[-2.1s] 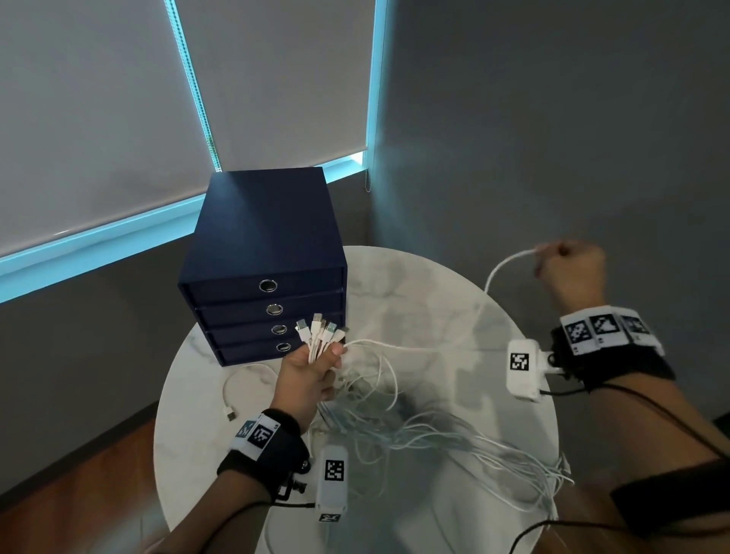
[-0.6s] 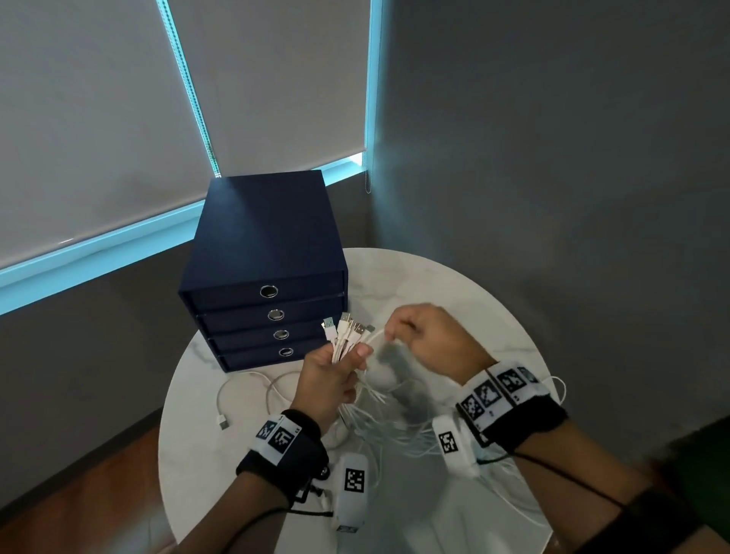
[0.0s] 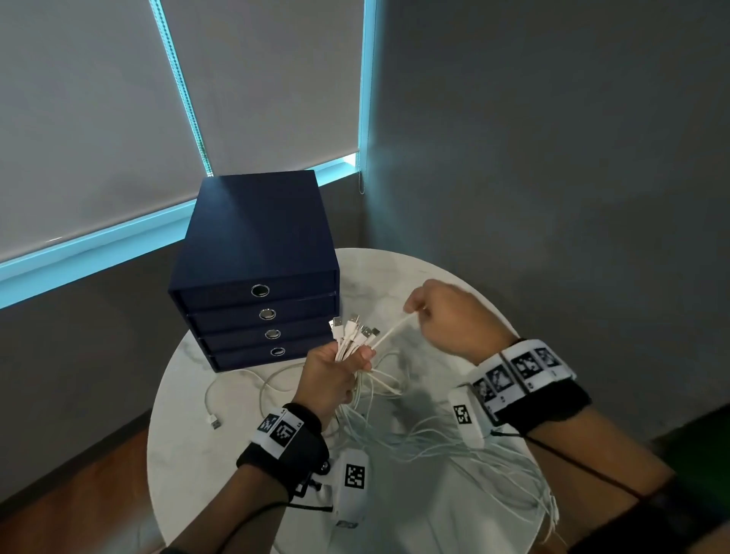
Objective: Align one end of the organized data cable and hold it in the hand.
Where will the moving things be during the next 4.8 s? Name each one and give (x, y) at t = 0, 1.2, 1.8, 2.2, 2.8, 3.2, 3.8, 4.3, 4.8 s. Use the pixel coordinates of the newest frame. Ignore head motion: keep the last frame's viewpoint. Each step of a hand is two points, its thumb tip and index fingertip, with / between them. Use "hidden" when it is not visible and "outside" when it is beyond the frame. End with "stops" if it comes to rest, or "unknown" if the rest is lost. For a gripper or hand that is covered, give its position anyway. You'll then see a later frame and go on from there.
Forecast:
bundle of white data cables: (374, 432) (363, 421) (366, 423) (371, 456) (368, 459) (369, 447) (366, 444) (366, 429) (369, 431)
white data cable: (397, 327) (371, 360) (369, 357) (399, 278) (494, 296) (408, 390) (375, 358) (349, 380) (339, 382)
left hand: (368, 348)/(367, 354) (359, 347)/(369, 353) (362, 354)/(367, 371) (344, 376)/(342, 386) (348, 376)/(350, 382) (350, 358)/(367, 368) (337, 364)/(351, 379) (339, 354)/(358, 356) (343, 355)/(359, 363)
right hand: (424, 314)/(406, 313) (376, 353)/(376, 369) (375, 334)/(373, 346) (455, 227)/(450, 242) (539, 282)/(535, 281) (420, 347)/(416, 349) (398, 359)/(388, 368) (419, 469)/(415, 474) (423, 450)/(423, 454)

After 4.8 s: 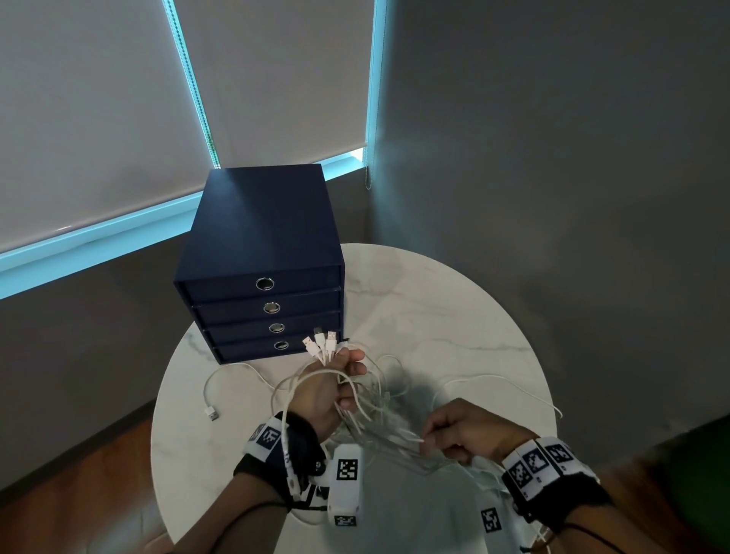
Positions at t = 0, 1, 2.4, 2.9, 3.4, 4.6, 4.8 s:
bundle of white data cables: (371, 427) (375, 432) (378, 410) (374, 411) (374, 448) (365, 397) (365, 395)
white data cable: (342, 377) (416, 393) (398, 335) (353, 302) (413, 332) hidden hidden
left hand: (347, 351)/(363, 359) (372, 351)/(386, 350) (333, 322)/(347, 333) (335, 323)/(350, 333) (389, 371)/(400, 394) (320, 324)/(331, 333) (321, 321)/(334, 330)
right hand: (425, 447)/(425, 452) (399, 357)/(398, 359) (506, 500)/(494, 500) (530, 460)/(526, 455) (416, 281)/(394, 292) (529, 484)/(547, 479) (529, 497)/(547, 478)

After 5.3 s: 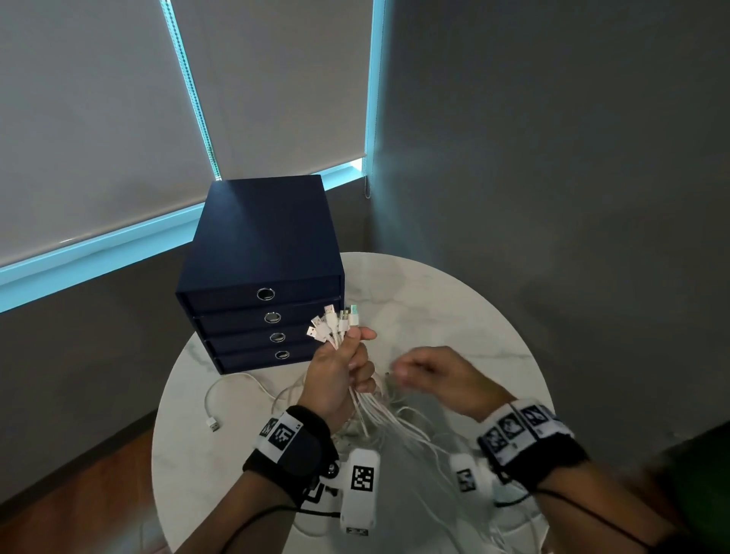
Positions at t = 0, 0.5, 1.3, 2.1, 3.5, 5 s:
bundle of white data cables: (376, 409) (371, 394) (356, 475) (307, 440) (360, 438) (365, 458)
white data cable: hidden hidden hidden hidden (360, 352) (389, 339)
left hand: (355, 327)/(372, 338) (315, 317)/(325, 329) (305, 385)/(307, 400) (289, 368)/(303, 382) (347, 352)/(354, 370) (345, 370)/(354, 383)
right hand: (399, 379)/(396, 381) (398, 422)/(417, 437) (505, 473)/(505, 449) (314, 418)/(316, 424) (359, 355)/(363, 361) (412, 318)/(401, 308)

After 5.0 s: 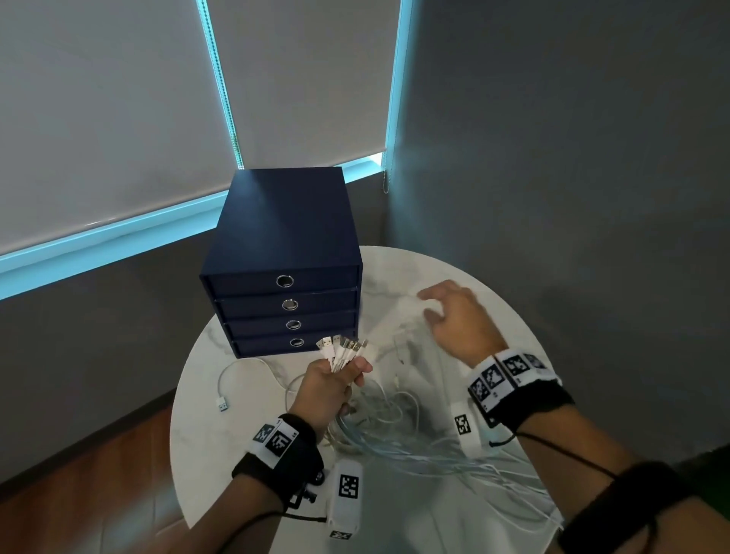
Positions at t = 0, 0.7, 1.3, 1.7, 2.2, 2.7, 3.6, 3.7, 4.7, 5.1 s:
bundle of white data cables: (376, 445) (375, 433) (357, 398) (371, 407) (367, 403) (367, 379) (355, 424) (363, 440) (358, 434) (378, 447)
white data cable: (405, 331) (380, 301) (360, 390) (360, 329) hidden hidden hidden hidden hidden hidden
white data cable: (253, 359) (253, 359) (253, 359) (253, 359) (253, 359) (253, 359) (253, 359) (253, 359) (359, 348) (425, 279)
left hand: (360, 358)/(368, 372) (350, 347)/(361, 363) (346, 340)/(353, 356) (363, 343)/(371, 361) (357, 340)/(377, 351) (295, 301)/(304, 319) (294, 327)/(298, 345) (304, 337)/(306, 355) (349, 347)/(354, 358) (352, 356)/(357, 367)
right hand: (428, 311)/(418, 301) (405, 306)/(400, 313) (364, 401)/(366, 408) (361, 329)/(364, 331) (347, 331)/(355, 297) (441, 415)/(454, 428) (541, 461)/(544, 432) (531, 479)/(518, 443) (364, 343)/(368, 352) (514, 210)/(515, 207)

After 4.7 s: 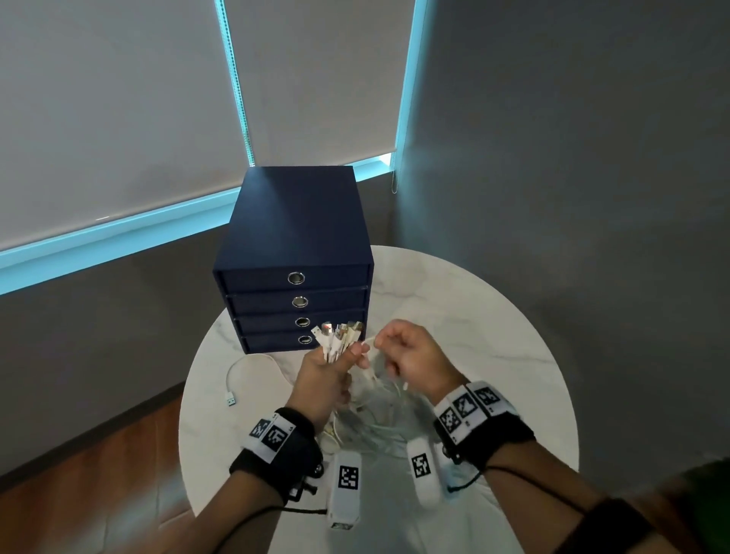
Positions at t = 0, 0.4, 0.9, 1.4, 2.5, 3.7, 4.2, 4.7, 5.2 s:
bundle of white data cables: (367, 432) (387, 445) (387, 394) (391, 434) (395, 447) (393, 447) (358, 397) (391, 412) (389, 418)
white data cable: (372, 346) (443, 278) (428, 379) (401, 262) (468, 238) (497, 266) (430, 392) (454, 396) (486, 386)
left hand: (360, 345)/(364, 356) (363, 355)/(367, 366) (388, 313)/(397, 321) (387, 342)/(396, 350) (382, 353)/(391, 368) (353, 350)/(363, 367) (345, 355)/(359, 362) (323, 345)/(335, 349) (312, 346)/(323, 347)
right hand: (375, 341)/(379, 351) (529, 213)/(531, 209) (385, 366)/(382, 353) (423, 274)/(408, 288) (471, 277)/(466, 277) (470, 266)/(463, 271) (367, 412)/(374, 423) (517, 386)/(513, 388) (577, 396)/(577, 401)

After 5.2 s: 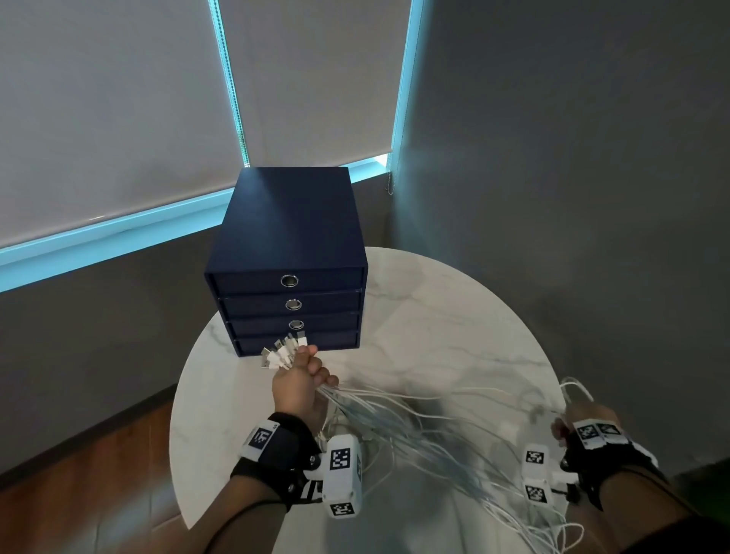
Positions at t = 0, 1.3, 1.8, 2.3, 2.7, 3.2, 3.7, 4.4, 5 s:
bundle of white data cables: (382, 423) (378, 420) (383, 467) (373, 481) (347, 488) (347, 493) (342, 485) (363, 467) (351, 447)
white data cable: hidden (360, 443) (360, 443) (360, 443) (360, 443) (333, 440) (331, 435) (408, 298) (318, 363)
left hand: (305, 349)/(316, 351) (293, 338)/(301, 351) (326, 387)/(322, 404) (306, 392)/(310, 410) (298, 395)/(302, 413) (308, 392)/(311, 411) (306, 386)/(311, 404) (317, 364)/(323, 384) (332, 350)/(342, 382)
right hand: (571, 400)/(571, 405) (475, 470)/(489, 470) (549, 437)/(552, 437) (416, 402)/(415, 393) (359, 441)/(357, 433) (379, 442)/(363, 446) (370, 452)/(371, 457) (423, 243)/(425, 237) (345, 361)/(346, 383)

